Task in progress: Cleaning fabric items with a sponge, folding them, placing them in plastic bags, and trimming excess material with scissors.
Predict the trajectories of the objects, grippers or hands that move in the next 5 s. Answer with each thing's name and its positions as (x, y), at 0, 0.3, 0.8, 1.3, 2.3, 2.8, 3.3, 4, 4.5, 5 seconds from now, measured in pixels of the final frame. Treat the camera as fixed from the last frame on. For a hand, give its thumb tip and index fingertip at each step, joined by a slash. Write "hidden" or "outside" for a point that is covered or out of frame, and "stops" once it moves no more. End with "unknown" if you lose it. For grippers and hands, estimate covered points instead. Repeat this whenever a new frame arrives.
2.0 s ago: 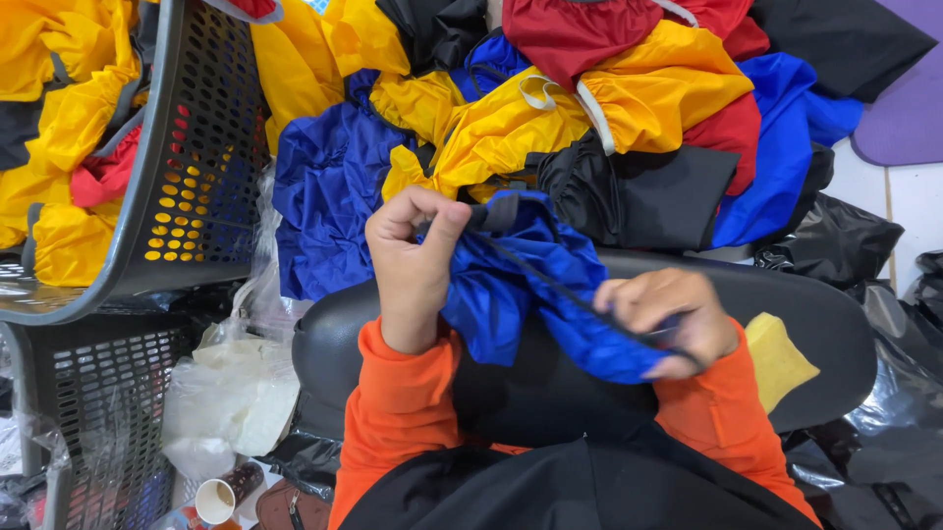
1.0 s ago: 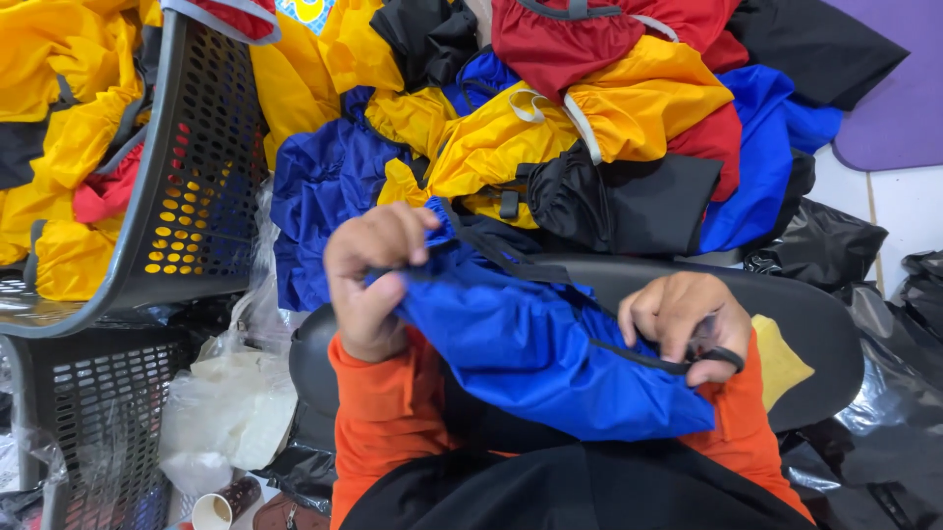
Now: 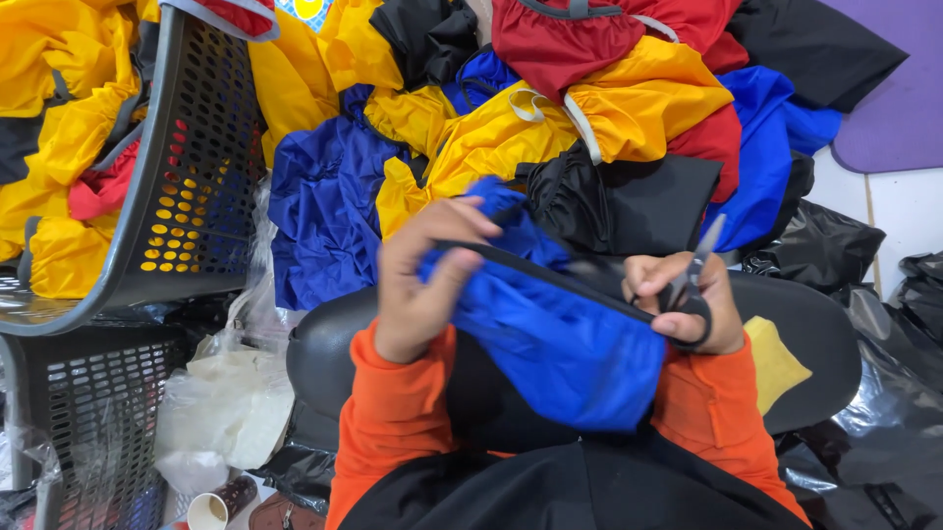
blue fabric cover with black elastic trim: (548, 324) (547, 327) (543, 324) (520, 290) (508, 259) (495, 265) (508, 252) (535, 268) (539, 271) (585, 277)
black-handled scissors: (693, 283) (746, 288) (743, 300) (663, 290) (691, 323) (661, 293) (674, 307) (659, 373) (631, 349) (780, 274)
left hand: (476, 250)/(487, 249) (450, 227)/(455, 226) (449, 210)/(453, 208) (592, 307)/(588, 295) (570, 291)/(563, 303) (580, 263)/(584, 262) (576, 278)/(589, 284) (559, 326)/(570, 347) (564, 319)/(571, 341) (577, 337)/(582, 341)
right hand: (653, 331)/(642, 292) (688, 340)/(686, 295) (666, 347)/(679, 297) (607, 335)/(608, 285) (630, 336)/(648, 309) (609, 311)/(623, 284) (633, 359)/(620, 304) (636, 426)/(613, 343) (611, 388)/(628, 325) (772, 344)/(742, 272)

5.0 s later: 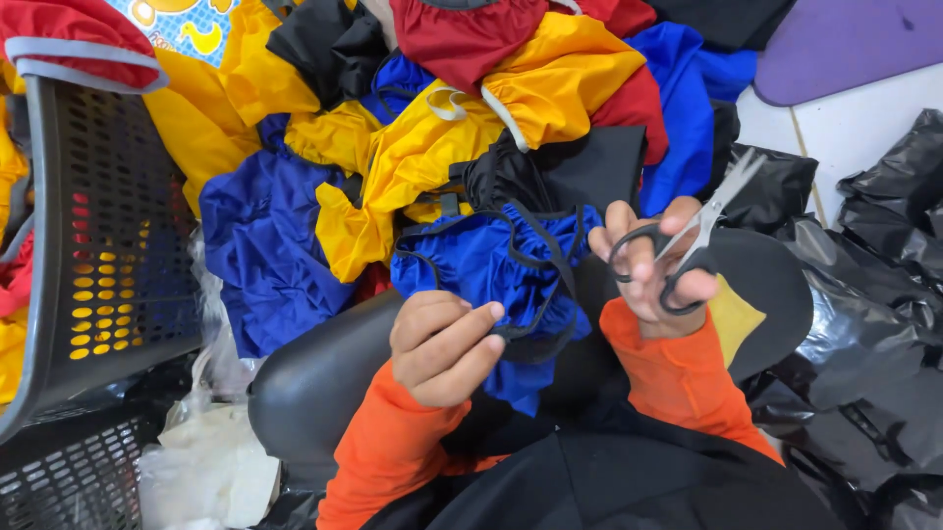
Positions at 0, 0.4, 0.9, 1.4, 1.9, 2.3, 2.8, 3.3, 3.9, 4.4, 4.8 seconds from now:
blue fabric cover with black elastic trim: (498, 280) (487, 280) (490, 286) (491, 281) (532, 268) (544, 283) (532, 330) (523, 330) (517, 329) stops
black-handled scissors: (693, 236) (557, 320) (543, 336) (539, 331) (606, 370) (637, 410) (596, 455) (587, 468) (576, 456) (576, 442) (577, 439)
left hand: (499, 343)/(508, 344) (491, 316)/(512, 320) (486, 308)/(511, 326) (493, 301)/(512, 320) (534, 334)/(540, 350) (532, 359)/(550, 350) (517, 380)/(528, 375) (513, 377)/(527, 380) (513, 377)/(520, 371) (523, 377)/(527, 366) (523, 375)/(527, 364)
right hand: (698, 306)/(658, 239) (537, 344)/(539, 284) (530, 342)/(534, 303) (529, 331)/(536, 293) (559, 374)/(576, 336) (570, 397)/(599, 355) (566, 405)/(598, 371) (573, 400)/(598, 368) (588, 381)/(596, 359) (557, 398)/(583, 366) (561, 395)/(577, 368)

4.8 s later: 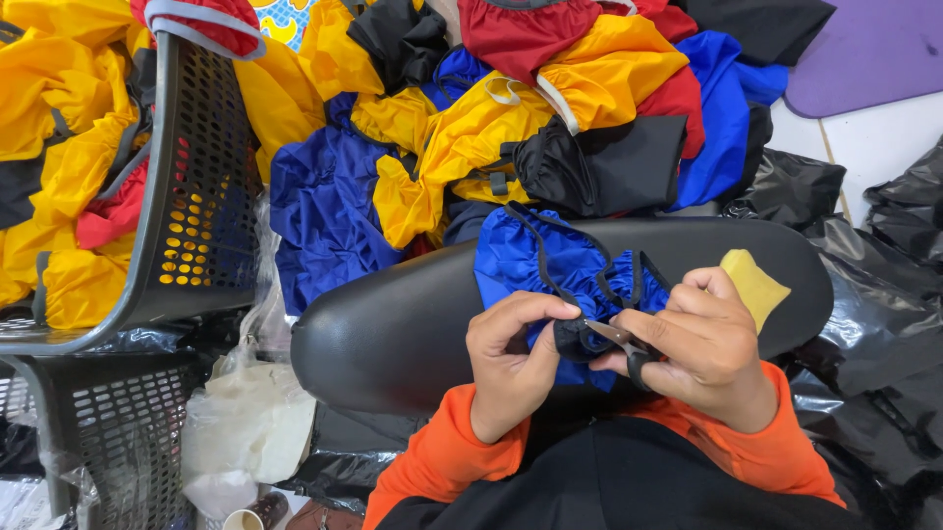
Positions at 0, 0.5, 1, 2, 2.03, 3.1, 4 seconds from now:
blue fabric cover with black elastic trim: (561, 280) (602, 287) (637, 300) (614, 317) (612, 316) (570, 367) (557, 357)
black-handled scissors: (623, 340) (720, 405) (757, 430) (777, 413) (777, 413) hidden hidden
yellow sponge: (750, 287) (750, 287) (750, 287) (739, 283) (740, 290) (724, 278) (626, 292)
left hand: (566, 327)/(571, 312) (543, 317)/(546, 295) (594, 349)/(608, 337) (601, 395)/(631, 380) (590, 387)/(620, 371) (460, 370)/(452, 339) (459, 316)/(453, 306)
right hand: (598, 356)/(615, 325) (722, 441)/(739, 397) (745, 437)/(763, 423) (725, 312)/(721, 261) (734, 318)/(730, 263) (722, 286)/(716, 244) (643, 295)/(644, 266)

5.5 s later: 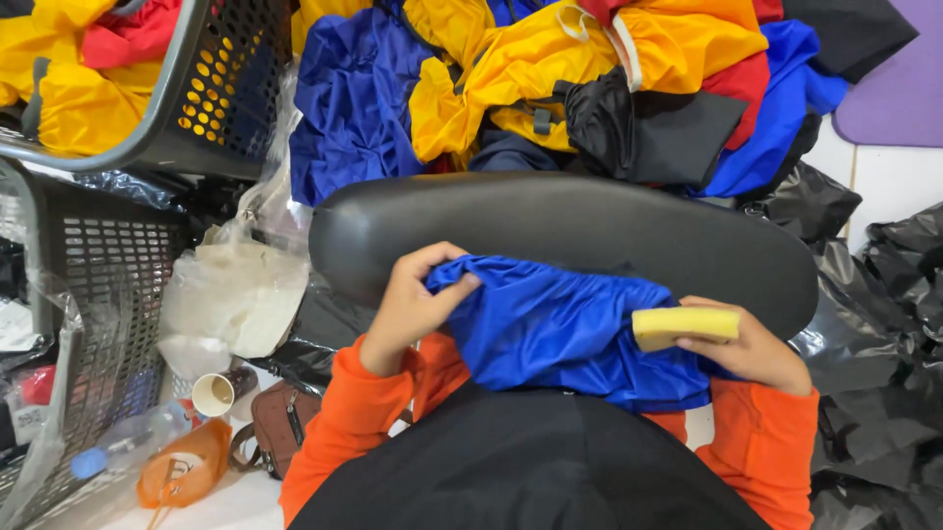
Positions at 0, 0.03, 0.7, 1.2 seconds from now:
blue fabric cover with black elastic trim: (567, 331) (567, 330) (523, 339) (503, 305)
yellow sponge: (684, 325) (684, 327) (886, 335) (736, 234)
left hand: (475, 282)/(477, 271) (466, 281)/(470, 265) (262, 289)/(264, 311) (302, 239)/(306, 230)
right hand: (688, 345)/(679, 306) (685, 348)/(676, 308) (752, 344)/(754, 334) (718, 252)/(718, 236)

